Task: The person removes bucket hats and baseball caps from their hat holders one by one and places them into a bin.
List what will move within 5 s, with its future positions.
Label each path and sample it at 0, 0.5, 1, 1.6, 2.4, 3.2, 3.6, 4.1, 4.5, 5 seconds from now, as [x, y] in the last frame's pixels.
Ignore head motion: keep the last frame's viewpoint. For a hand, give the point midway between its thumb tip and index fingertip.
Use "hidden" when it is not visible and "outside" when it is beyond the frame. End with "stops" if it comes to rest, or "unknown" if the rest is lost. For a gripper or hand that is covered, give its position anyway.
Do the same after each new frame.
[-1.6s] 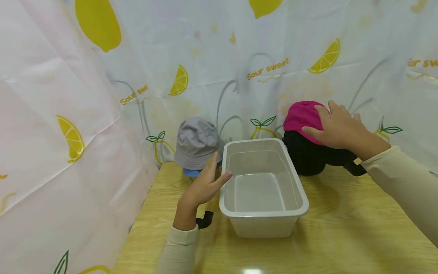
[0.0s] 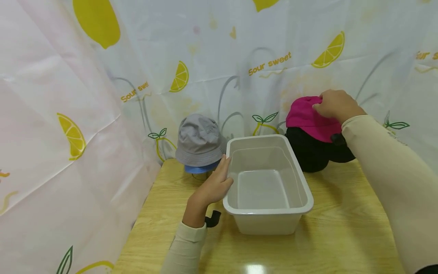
magenta baseball cap: [312, 119] [311, 119] [311, 118] [311, 118] [307, 111] [281, 117] [270, 129] [261, 143] [255, 152] [258, 159]
right hand: [316, 104] [315, 108] [318, 105] [321, 104] [315, 90] [286, 96] [276, 107] [265, 124] [260, 133] [268, 143]

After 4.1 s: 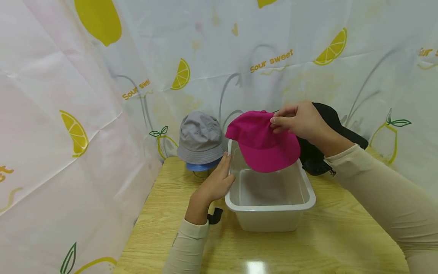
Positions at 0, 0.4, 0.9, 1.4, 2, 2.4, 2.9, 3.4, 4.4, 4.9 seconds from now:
magenta baseball cap: [264, 141] [258, 149] [261, 156] [262, 163] [261, 171] [260, 174] [260, 176] [260, 178] stops
right hand: [267, 121] [262, 130] [270, 140] [271, 145] [261, 153] [258, 156] [258, 160] [261, 163] [264, 142] [281, 120]

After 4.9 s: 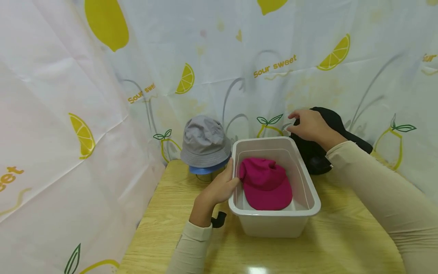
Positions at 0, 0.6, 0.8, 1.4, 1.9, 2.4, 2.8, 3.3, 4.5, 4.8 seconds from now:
black baseball cap: [331, 127] [331, 127] [331, 127] [321, 133] [321, 133] [322, 132] [322, 132] [323, 132] [324, 129] [323, 128]
right hand: [284, 124] [303, 113] [309, 112] [319, 110] [320, 111] [320, 114] [321, 113] [318, 114] [328, 106] [329, 104]

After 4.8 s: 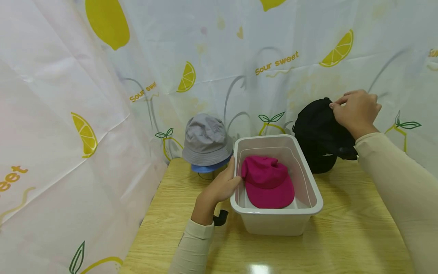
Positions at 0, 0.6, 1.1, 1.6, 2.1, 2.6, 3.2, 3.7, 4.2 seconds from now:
black baseball cap: [324, 126] [325, 126] [328, 122] [329, 123] [329, 118] [329, 106] [326, 102] [319, 104] [309, 107]
right hand: [332, 102] [333, 102] [340, 97] [339, 98] [347, 91] [351, 80] [349, 77] [340, 79] [329, 79]

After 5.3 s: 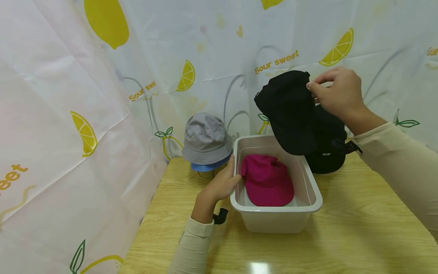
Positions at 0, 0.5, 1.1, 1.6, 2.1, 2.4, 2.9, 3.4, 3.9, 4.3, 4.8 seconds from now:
black baseball cap: [289, 110] [278, 120] [269, 134] [267, 148] [269, 156] [270, 160] [271, 166] [270, 170] [269, 171] stops
right hand: [306, 85] [295, 96] [287, 111] [284, 126] [282, 136] [282, 140] [282, 145] [281, 147] [279, 149] [277, 153] [274, 155]

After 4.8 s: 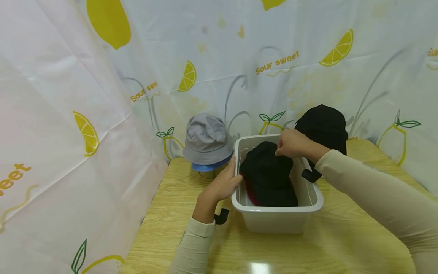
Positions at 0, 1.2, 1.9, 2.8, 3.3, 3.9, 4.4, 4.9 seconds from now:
right hand: [275, 155] [266, 167] [262, 169] [277, 144] [292, 124] [310, 109] [325, 110] [328, 114]

